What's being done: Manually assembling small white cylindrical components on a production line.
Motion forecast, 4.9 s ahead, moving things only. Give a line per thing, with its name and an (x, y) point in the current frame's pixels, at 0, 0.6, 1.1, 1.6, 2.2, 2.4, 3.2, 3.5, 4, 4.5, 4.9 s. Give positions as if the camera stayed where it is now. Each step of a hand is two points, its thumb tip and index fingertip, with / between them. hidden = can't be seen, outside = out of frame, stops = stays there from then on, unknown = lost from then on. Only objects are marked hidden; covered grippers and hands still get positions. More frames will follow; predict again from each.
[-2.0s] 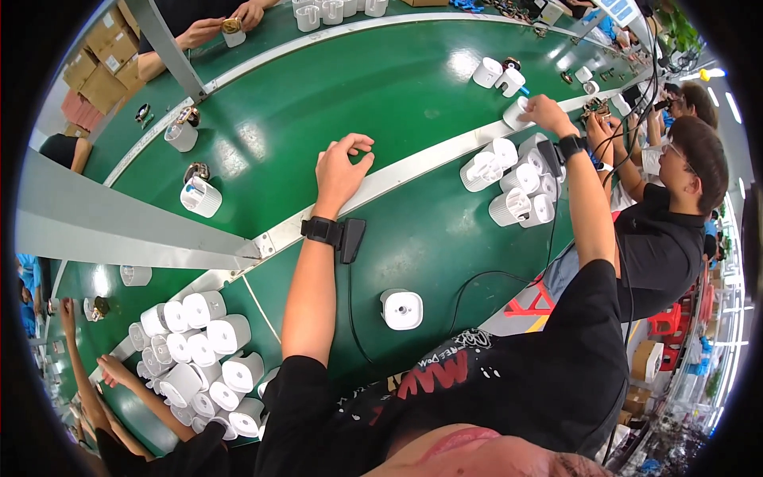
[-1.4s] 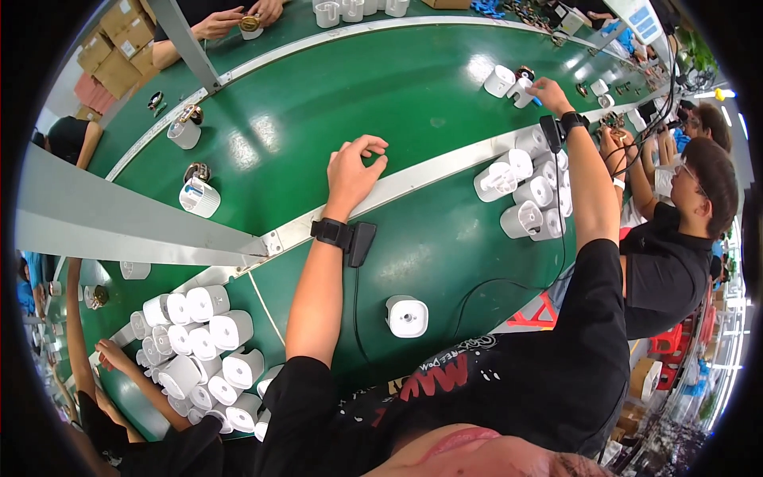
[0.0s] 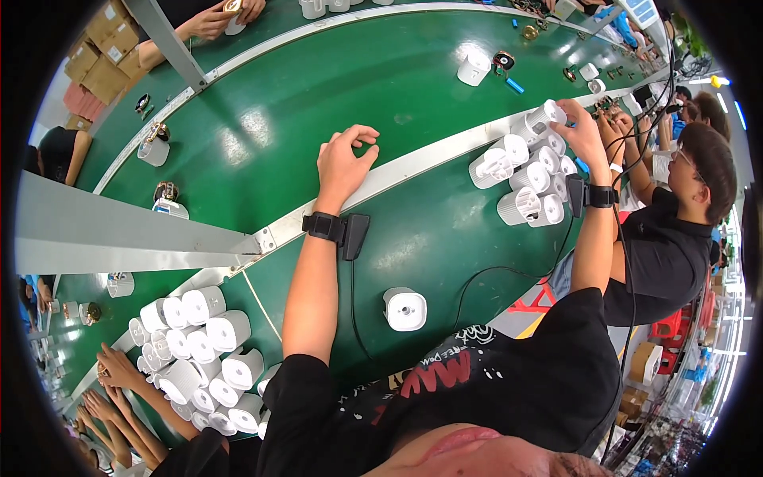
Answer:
white plastic housing: (473, 68) (473, 68) (383, 61) (325, 127) (318, 135) (321, 135) (364, 141) (377, 143) (365, 146) stops
gold speaker assembly with blue battery: (504, 66) (504, 66) (504, 66) (504, 66) (471, 65) (438, 73) (378, 85) (400, 89) (407, 90) (398, 88) (386, 94)
left hand: (373, 148)/(374, 137) (371, 151)/(370, 140) (368, 131)/(362, 122) (359, 125)/(329, 111) (359, 131)/(330, 114) (361, 128)/(332, 110) (377, 150)/(360, 113) (372, 155)/(366, 120) (353, 153)/(354, 120) (356, 149)/(357, 114) (346, 150)/(358, 116)
right hand: (553, 125)/(558, 103) (489, 60)/(489, 38) (410, 58)/(428, 41) (381, 108)/(392, 83) (469, 77)/(476, 77) (438, 59)/(449, 69) (372, 106)/(365, 95) (382, 111)/(377, 100) (382, 112)/(377, 99) (377, 118)/(378, 107) (373, 124)/(374, 114)

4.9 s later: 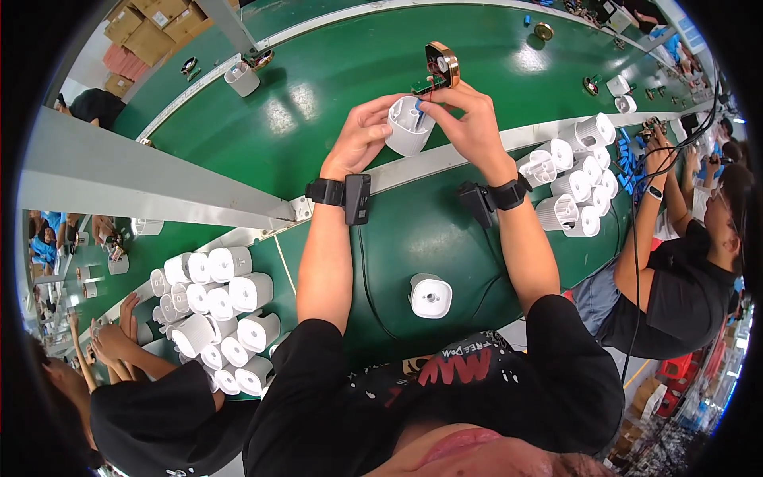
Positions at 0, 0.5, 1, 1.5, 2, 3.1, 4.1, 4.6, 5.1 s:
white plastic housing: (409, 126) (395, 123) (386, 124) (435, 110) (432, 110) (437, 120) (297, 118) stops
gold speaker assembly with blue battery: (439, 73) (423, 67) (412, 72) (447, 105) (452, 120) (435, 145) (353, 117) (316, 108) (316, 108)
white plastic housing: (429, 296) (429, 296) (429, 296) (429, 296) (429, 296) (429, 296) (429, 296) (425, 259) (419, 217)
gold speaker assembly with blue battery: hidden hidden hidden (566, 85) (566, 85) (566, 85) (493, 80) (418, 59) (425, 91)
left hand: (393, 129)/(408, 98) (367, 120)/(397, 87) (356, 120)/(392, 93) (403, 84)/(443, 79) (380, 78)/(434, 75) (389, 82)/(437, 80) (387, 111)/(381, 73) (432, 308)/(458, 253) (407, 244)/(417, 195)
right hand: (423, 107)/(424, 97) (408, 138)/(398, 90) (398, 138)/(395, 95) (475, 108)/(451, 75) (476, 100)/(449, 72) (472, 106)/(457, 82) (491, 69)/(495, 63) (454, 59)/(446, 60) (426, 92)/(418, 86)

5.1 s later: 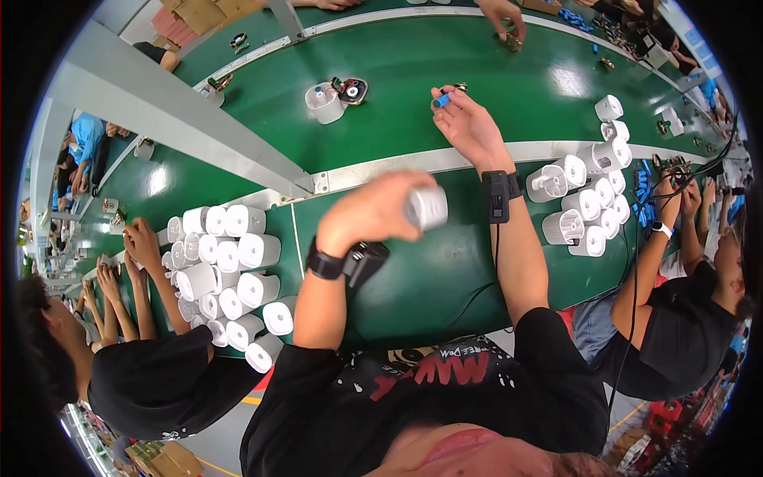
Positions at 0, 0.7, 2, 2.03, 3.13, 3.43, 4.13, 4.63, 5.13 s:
white plastic housing: (426, 207) (419, 112) (411, 117) (410, 117) (402, 110) (397, 113) (371, 96) (348, 97) (332, 99)
gold speaker assembly with blue battery: (448, 94) (469, 77) (446, 81) (446, 81) (440, 83) (432, 85) (388, 79) (352, 80) (339, 83)
white plastic housing: (614, 131) (614, 131) (614, 131) (614, 131) (614, 131) (614, 131) (614, 131) (548, 126) (603, 137)
left hand: (411, 232)/(427, 188) (420, 135)/(418, 90) (390, 128)/(420, 97) (390, 127)/(419, 96) (377, 115)/(418, 94) (377, 120)/(416, 94) (390, 113)/(374, 83) (373, 108)/(328, 89) (365, 102)/(309, 87)
right hand: (449, 95)/(443, 89) (449, 90)/(446, 80) (433, 106)/(423, 86) (431, 107)/(421, 86) (412, 133)/(420, 85) (411, 136)/(417, 92) (444, 155)/(437, 107) (551, 116)/(556, 105) (623, 140)/(622, 132)

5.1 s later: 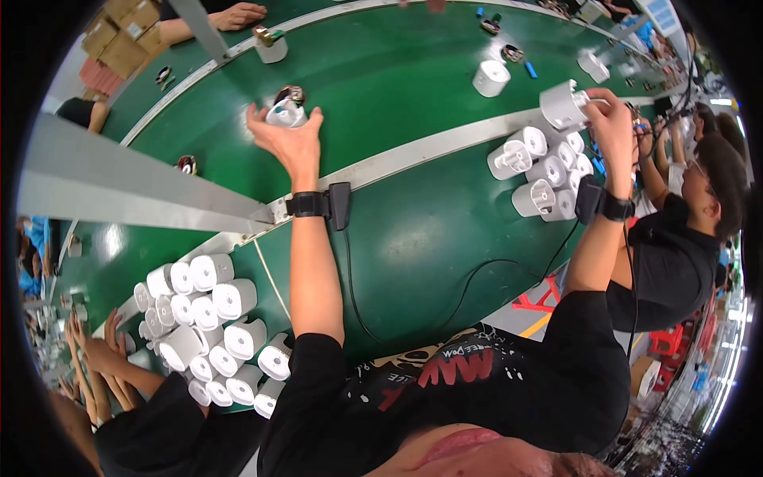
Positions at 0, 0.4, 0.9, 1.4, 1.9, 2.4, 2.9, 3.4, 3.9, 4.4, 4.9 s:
white plastic housing: (285, 116) (282, 116) (267, 124) (201, 169) stops
gold speaker assembly with blue battery: (290, 97) (287, 99) (271, 106) (197, 148) stops
white plastic housing: (564, 105) (583, 157) stops
white plastic housing: (491, 79) (491, 79) (491, 79) (465, 78) (351, 102) (326, 108) (304, 114) (338, 107) (358, 111) (366, 111) (356, 109)
gold speaker assembly with blue battery: (514, 56) (514, 56) (514, 56) (514, 56) (514, 56) (480, 49) (461, 57) (379, 65) (395, 57) (398, 70) (390, 80)
left hand: (316, 111)/(254, 106) (307, 106)/(247, 109) (294, 109)/(241, 118) (297, 110)/(259, 110) (369, 101)/(336, 87) (361, 112)/(315, 90) (346, 116)/(312, 93) (360, 120)/(335, 82) (375, 133)/(361, 91) (376, 136)/(365, 94) (365, 129)/(352, 89)
right hand: (584, 104)/(581, 96) (597, 152)/(600, 152) (539, 129)/(553, 117) (457, 87)/(480, 76) (372, 112)/(382, 82) (470, 50)/(490, 52) (463, 62)/(475, 65) (388, 67)/(381, 65) (383, 75)/(378, 68) (383, 93)/(377, 84) (370, 133)/(362, 92)

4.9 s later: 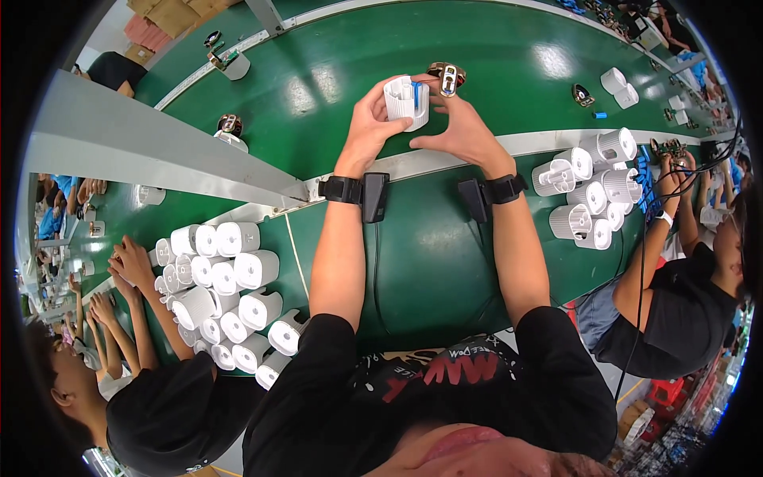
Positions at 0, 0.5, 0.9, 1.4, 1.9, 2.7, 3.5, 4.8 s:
white plastic housing: (405, 103) (410, 104) (407, 107) (433, 128) (412, 113) (237, 137) stops
gold speaker assembly with blue battery: (445, 79) (444, 82) (443, 80) (452, 93) (444, 82) (212, 131) stops
gold speaker assembly with blue battery: (583, 97) (583, 97) (583, 97) (583, 97) (583, 97) (548, 94) (540, 69) (477, 100)
white plastic housing: (552, 176) (552, 176) (552, 176) (552, 176) (552, 176) (552, 176) (550, 181) (401, 119)
right hand: (417, 127)/(414, 84) (420, 120)/(420, 78) (423, 108)/(419, 87) (468, 96)/(441, 102) (441, 99)/(434, 99) (563, 108)/(565, 106) (531, 56)/(526, 55) (442, 87)/(444, 78)

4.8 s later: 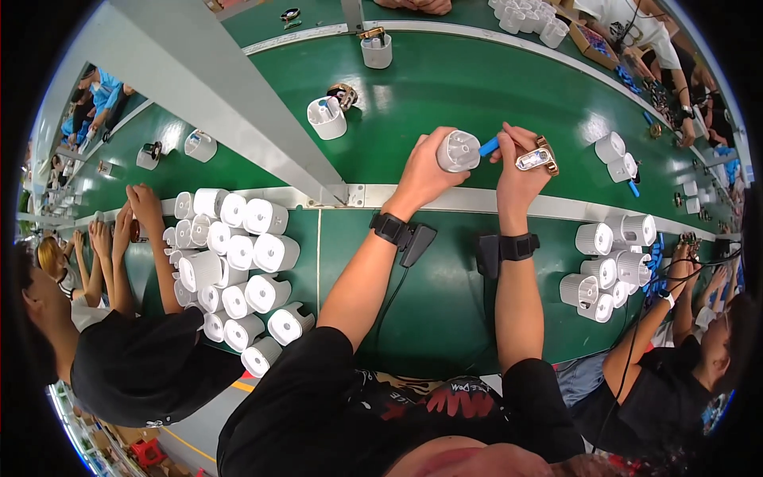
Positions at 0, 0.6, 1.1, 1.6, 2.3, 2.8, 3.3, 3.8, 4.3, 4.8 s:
gold speaker assembly with blue battery: (532, 156) (495, 141) (488, 133) (496, 139) (412, 124) (372, 127) stops
white plastic housing: (458, 151) (454, 144) (448, 141) (459, 151) (382, 120) (365, 123) stops
white plastic housing: (621, 167) (621, 167) (621, 167) (621, 167) (621, 167) (583, 161) (444, 131) (453, 142) (459, 138) (467, 148)
gold speaker assembly with blue battery: (634, 182) (634, 182) (634, 182) (634, 182) (634, 182) (634, 182) (634, 182) (591, 163) (564, 148) (549, 126)
left hand: (466, 174)/(454, 134) (466, 167)/(455, 128) (471, 160)/(452, 130) (479, 168)/(460, 139) (402, 128)/(365, 112) (423, 132)/(400, 98) (440, 123)/(431, 112) (464, 155)/(445, 121) (462, 153)/(446, 119) (473, 164)/(460, 126)
right hand: (497, 133)/(500, 124) (468, 154)/(482, 137) (443, 178)/(466, 127) (463, 170)/(475, 138) (525, 147)/(534, 124) (576, 161)/(583, 163) (508, 154)/(508, 146) (578, 170)/(587, 173) (568, 155)/(562, 147) (569, 140)/(562, 124)

